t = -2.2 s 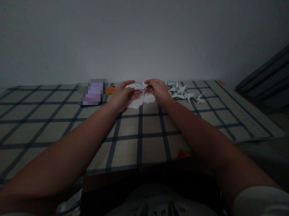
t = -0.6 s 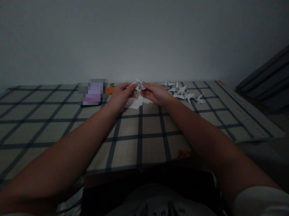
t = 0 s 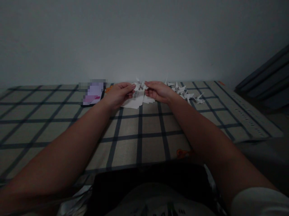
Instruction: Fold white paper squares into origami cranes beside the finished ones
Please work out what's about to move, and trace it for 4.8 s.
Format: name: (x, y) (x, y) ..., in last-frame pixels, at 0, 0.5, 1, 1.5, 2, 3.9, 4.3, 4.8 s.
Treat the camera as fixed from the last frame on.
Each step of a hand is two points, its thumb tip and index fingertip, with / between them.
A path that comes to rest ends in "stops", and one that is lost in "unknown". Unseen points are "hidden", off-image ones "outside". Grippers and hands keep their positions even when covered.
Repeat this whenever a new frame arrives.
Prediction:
white origami crane: (140, 86) (139, 85) (138, 83) (141, 84) (141, 84) (147, 91) (190, 99) (196, 101)
left hand: (137, 85)/(133, 90) (134, 85)/(131, 89) (131, 81)/(127, 85) (132, 85)/(132, 87) (131, 85)/(130, 88) unknown
right hand: (142, 83)/(144, 85) (142, 82)/(143, 83) (147, 83)/(144, 77) (151, 81)/(151, 77) (151, 81)/(150, 78) (150, 90)/(151, 91) (195, 100)/(194, 100) (199, 104)/(199, 105)

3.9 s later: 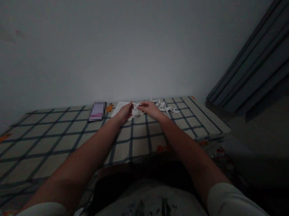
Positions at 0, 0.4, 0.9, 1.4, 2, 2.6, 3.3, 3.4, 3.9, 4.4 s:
white origami crane: (136, 108) (167, 111) (172, 112) (170, 114) stops
white printed paper sheet: (120, 109) (120, 109) (120, 109) (120, 109) (120, 109) (128, 109) (129, 109) (128, 107) (123, 104) (126, 101)
right hand: (137, 108)/(138, 108) (169, 112)/(170, 112) (174, 114)/(174, 115) (172, 115)/(173, 116) (142, 113)/(142, 113) (129, 117)/(129, 116) (135, 106)/(135, 106) (136, 104)/(135, 104) (131, 112)/(130, 109) (132, 105)/(133, 108)

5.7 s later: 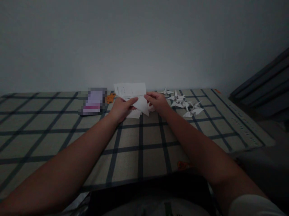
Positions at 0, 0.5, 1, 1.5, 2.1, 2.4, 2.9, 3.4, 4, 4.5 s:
white printed paper sheet: (135, 95) (135, 95) (137, 93) (138, 93) (137, 93) (135, 92) (133, 90) (129, 87) stops
left hand: (139, 99)/(136, 92) (139, 98)/(137, 94) (135, 93)/(135, 96) (129, 90)/(127, 96) (140, 98)/(138, 102) (139, 98)/(138, 100) (137, 97)/(137, 97) (139, 98)/(138, 98) (141, 100)/(138, 104) (140, 100)/(138, 104)
right hand: (144, 96)/(144, 97) (144, 96)/(144, 98) (146, 94)/(146, 95) (147, 93)/(147, 95) (147, 94)/(146, 95) (148, 91)/(145, 92) (144, 96)/(144, 99) (145, 94)/(144, 98) (143, 98)/(144, 101) (142, 98)/(144, 105)

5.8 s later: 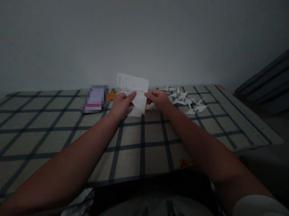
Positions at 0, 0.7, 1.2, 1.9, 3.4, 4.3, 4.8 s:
white printed paper sheet: (136, 90) (136, 91) (137, 89) (137, 88) (142, 77) (145, 74) (141, 76)
left hand: (137, 92)/(136, 95) (122, 85)/(124, 90) (136, 92)/(134, 100) (139, 95)/(136, 101) (145, 101)/(142, 106) (144, 103)/(143, 96) (140, 97)/(137, 101)
right hand: (143, 94)/(146, 100) (144, 94)/(147, 100) (144, 93)/(147, 99) (144, 93)/(146, 100) (144, 92)/(147, 98) (146, 89)/(148, 94) (143, 93)/(146, 98)

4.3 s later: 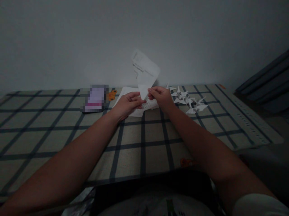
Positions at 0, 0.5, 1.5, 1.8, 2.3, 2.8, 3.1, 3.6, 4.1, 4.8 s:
white printed paper sheet: (146, 73) (142, 75) (142, 78) (146, 80) (146, 80) (150, 77) (141, 85) (141, 86) (139, 89) (138, 91)
left hand: (145, 102)/(144, 95) (141, 96)/(138, 100) (142, 97)/(139, 105) (142, 99)/(138, 105) (145, 100)/(141, 105) (148, 103)/(144, 108) (141, 95)/(136, 102) (138, 91)/(135, 98) (135, 90)/(133, 94) (127, 84)/(125, 91)
right hand: (147, 88)/(149, 93) (144, 92)/(147, 97) (146, 89)/(148, 96) (150, 85)/(152, 93) (151, 84)/(153, 93) (154, 82)/(155, 91) (147, 88)/(150, 96) (145, 91)/(148, 99) (144, 94)/(148, 101) (146, 94)/(151, 101)

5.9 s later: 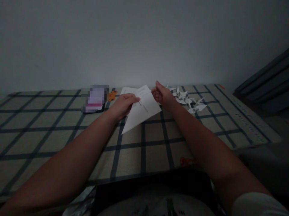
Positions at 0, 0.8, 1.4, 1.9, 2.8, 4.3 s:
white printed paper sheet: (142, 107) (143, 116) (143, 115) (146, 107) (160, 80) (138, 87)
left hand: (140, 100)/(135, 103) (142, 105)/(139, 108) (141, 106)/(140, 108) (141, 104)/(140, 108) (136, 96)/(135, 100) (136, 95)/(133, 84)
right hand: (152, 82)/(150, 94) (144, 103)/(143, 101) (146, 99)/(144, 97) (149, 93)/(150, 95) (172, 72)/(168, 74) (151, 88)/(151, 85)

